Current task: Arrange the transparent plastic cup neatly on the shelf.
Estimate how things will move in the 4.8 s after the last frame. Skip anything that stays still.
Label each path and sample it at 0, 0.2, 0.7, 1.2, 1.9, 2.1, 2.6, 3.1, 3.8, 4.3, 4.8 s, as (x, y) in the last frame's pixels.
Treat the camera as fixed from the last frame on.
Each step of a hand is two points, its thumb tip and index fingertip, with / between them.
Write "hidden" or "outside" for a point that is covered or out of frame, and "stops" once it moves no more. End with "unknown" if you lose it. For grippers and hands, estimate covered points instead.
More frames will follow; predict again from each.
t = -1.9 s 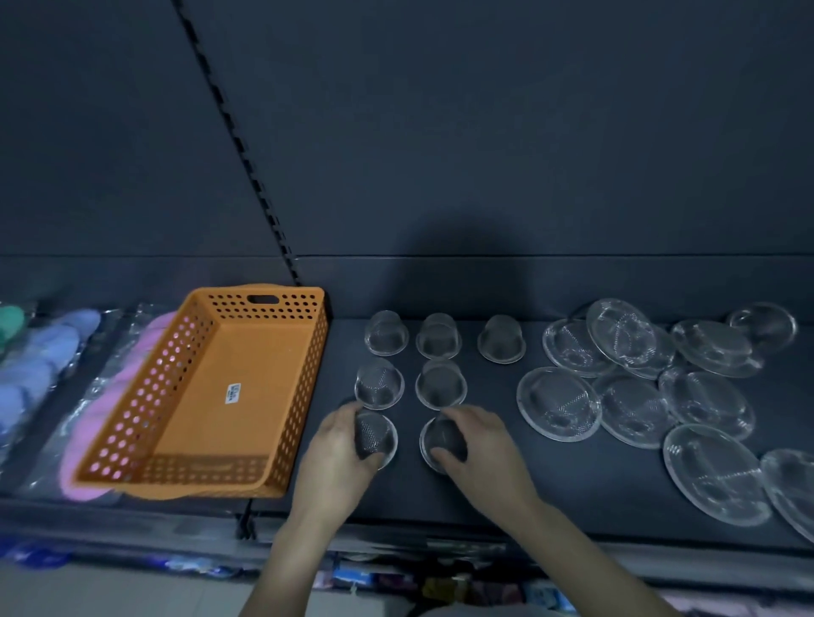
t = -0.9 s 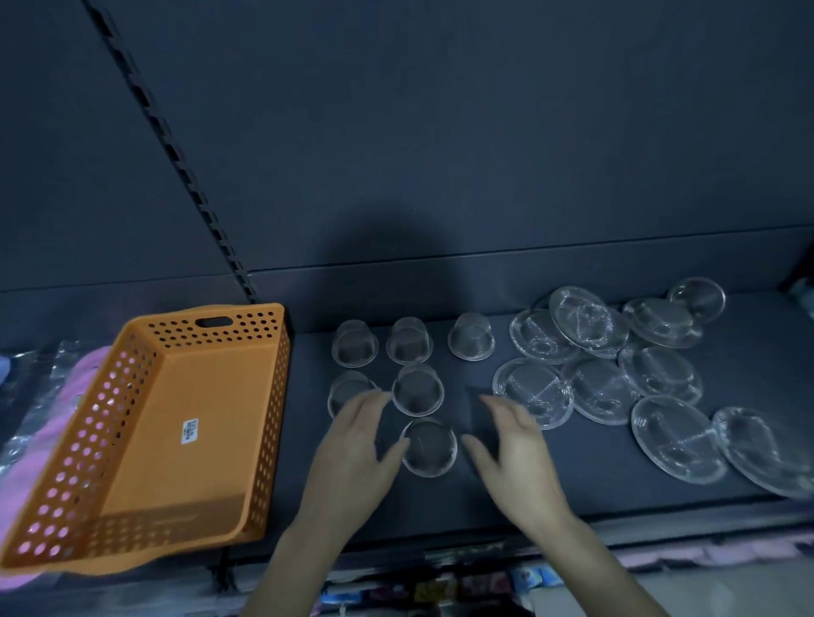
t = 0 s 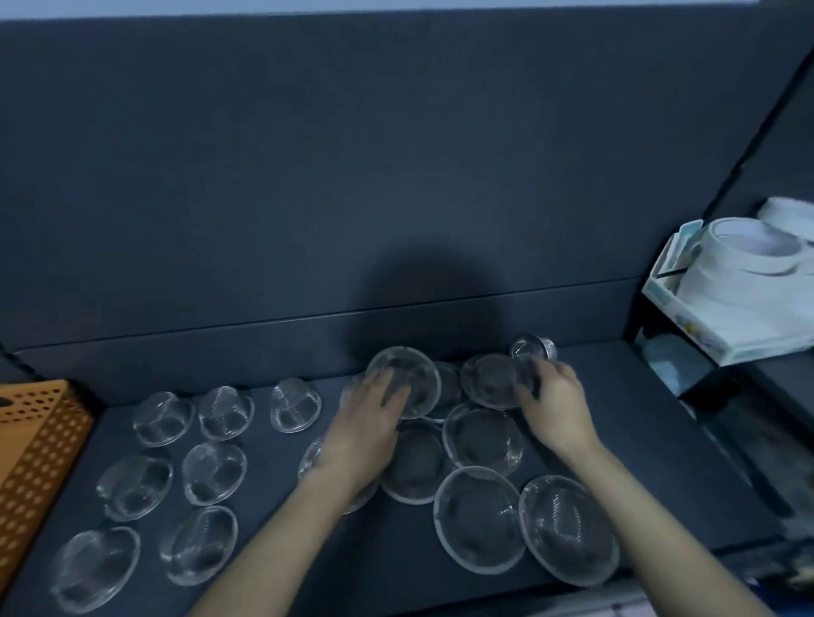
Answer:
clear plastic cup: (532, 354) (530, 354) (521, 359) (588, 385) (587, 421) (576, 415) (598, 374) (659, 389) (679, 410) (646, 402) (596, 389)
shallow clear plastic dish: (404, 382) (404, 382) (413, 381) (512, 402) (567, 418) (564, 415) (585, 374) stops
shallow clear plastic dish: (493, 380) (493, 380) (493, 380) (493, 380) (502, 384) (502, 383) (512, 378) (604, 427) (643, 437) (619, 425) (619, 425)
clear plastic cup: hidden hidden hidden hidden hidden hidden hidden (499, 381) (499, 381) (499, 381) (515, 368)
left hand: (392, 415)/(406, 372) (400, 419)/(409, 378) (404, 407)/(408, 395) (493, 386)/(502, 396) (508, 399)/(497, 356) (505, 400)/(497, 354) (516, 390)/(501, 347) (607, 446)/(607, 391) (647, 453)/(645, 401) (593, 412)/(590, 372) (529, 381)/(501, 338)
right hand: (520, 391)/(528, 367) (549, 329)/(554, 338) (507, 353)/(516, 348) (576, 379)/(602, 360) (578, 434)/(598, 391) (573, 434)/(585, 387) (598, 389)/(610, 349) (650, 408)/(681, 366) (670, 428)/(702, 387) (636, 419)/(664, 377) (590, 408)/(612, 363)

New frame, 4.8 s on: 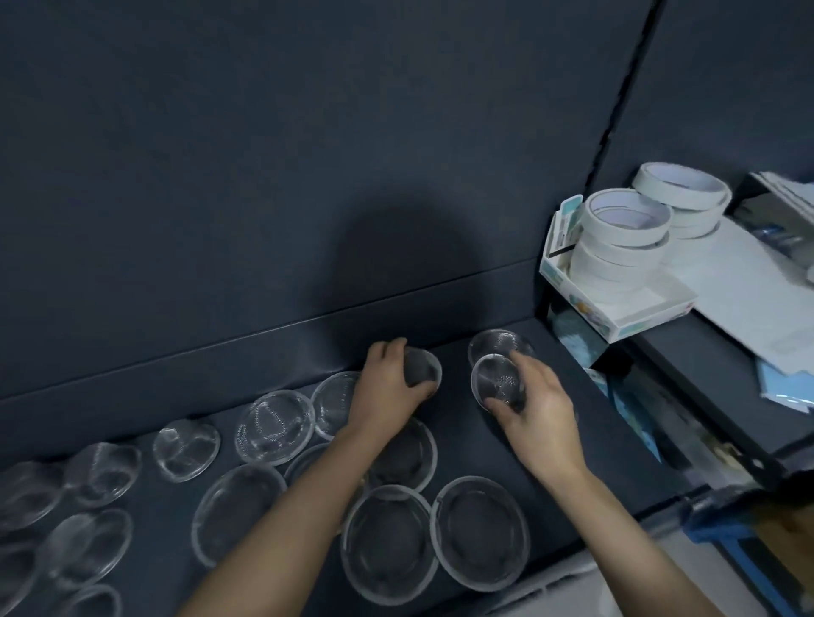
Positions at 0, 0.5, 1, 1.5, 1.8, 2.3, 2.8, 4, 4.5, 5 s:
clear plastic cup: (497, 382) (362, 421) (217, 514) (269, 491) (244, 501) (167, 595) (161, 602) stops
clear plastic cup: (417, 371) (240, 448) (132, 528) (174, 522) stops
shallow clear plastic dish: (275, 427) (275, 427) (275, 427) (275, 427) (275, 427) (275, 427) (275, 427) (314, 412) (336, 406) (337, 407)
shallow clear plastic dish: (341, 405) (341, 405) (341, 405) (341, 405) (341, 405) (341, 405) (341, 405) (414, 381) (434, 379) (435, 379)
shallow clear plastic dish: (320, 481) (320, 481) (320, 481) (320, 481) (320, 481) (320, 481) (320, 481) (320, 481) (320, 481) (366, 492)
shallow clear plastic dish: (399, 454) (399, 454) (399, 454) (399, 454) (399, 454) (399, 454) (399, 454) (399, 454) (399, 454) (453, 451)
left hand: (434, 383)/(404, 339) (255, 458)/(215, 413) (143, 543)/(104, 489) (180, 539)/(158, 483) (170, 537)/(153, 472) outside/(42, 599) outside/(56, 598) (330, 435)/(316, 398) (361, 436)/(348, 398) (370, 498)/(371, 445)
right hand: (491, 404)/(510, 354) (352, 451)/(364, 389) (203, 539)/(190, 475) (261, 509)/(241, 455) (228, 530)/(222, 463) outside/(148, 552) outside/(157, 545) (395, 414)/(403, 376) (418, 431)/(428, 382) (446, 456)/(452, 419)

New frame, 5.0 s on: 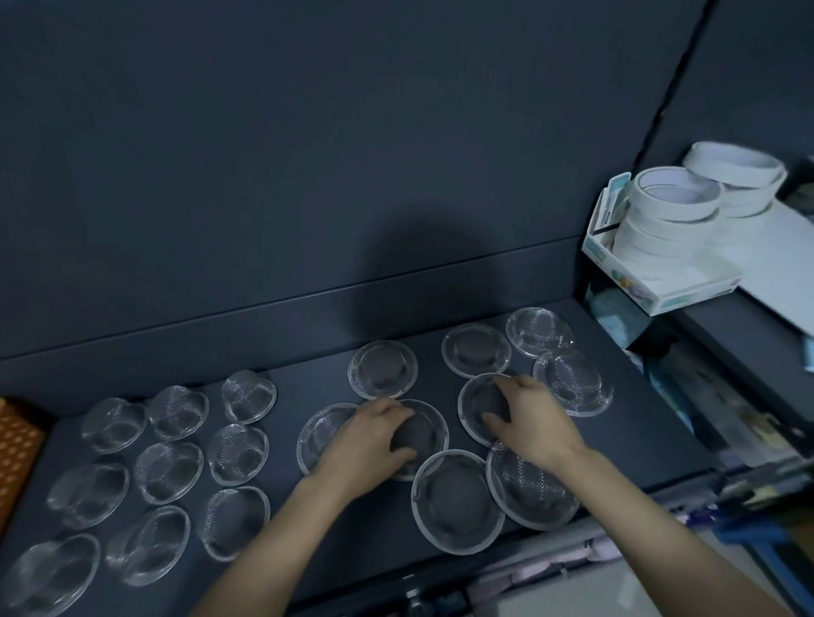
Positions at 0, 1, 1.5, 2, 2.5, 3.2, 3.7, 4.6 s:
wide clear plastic dish: (333, 441) (333, 441) (333, 441) (333, 441) (333, 441) (332, 433) (337, 421) (612, 435)
wide clear plastic dish: (458, 501) (458, 501) (458, 501) (459, 504) (425, 495) stops
wide clear plastic dish: (533, 482) (530, 480) (531, 480) (528, 479) (512, 477) (510, 470) (508, 471) (529, 476)
left hand: (414, 448)/(414, 403) (411, 455)/(419, 405) (404, 440)/(410, 398) (469, 529)/(483, 461) (428, 518)/(449, 461) (345, 437)/(341, 398) (343, 439)/(345, 388) (612, 448)/(607, 387)
right hand: (486, 415)/(491, 384) (491, 445)/(513, 393) (489, 443)/(511, 391) (496, 479)/(507, 420) (487, 483)/(495, 431) (485, 475)/(496, 424) (483, 479)/(513, 427) (653, 460)/(652, 436)

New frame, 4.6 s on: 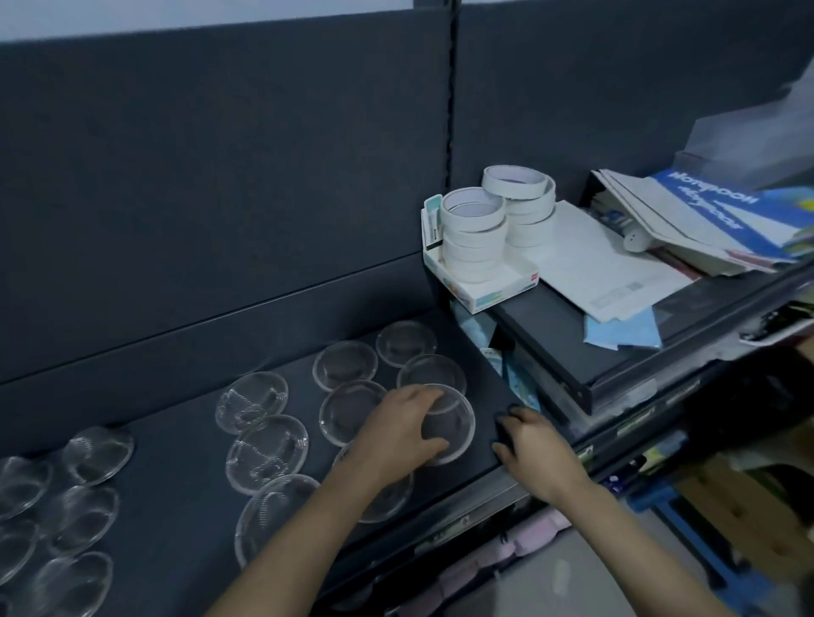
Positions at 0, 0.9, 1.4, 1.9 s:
wide clear plastic dish: (436, 424) (456, 431) stops
left hand: (446, 436)/(441, 382) (463, 449)/(456, 395) (401, 484)/(384, 414) (392, 484)/(384, 427)
right hand: (492, 441)/(495, 420) (508, 434)/(501, 418) (438, 447)/(449, 392) (451, 446)/(453, 394)

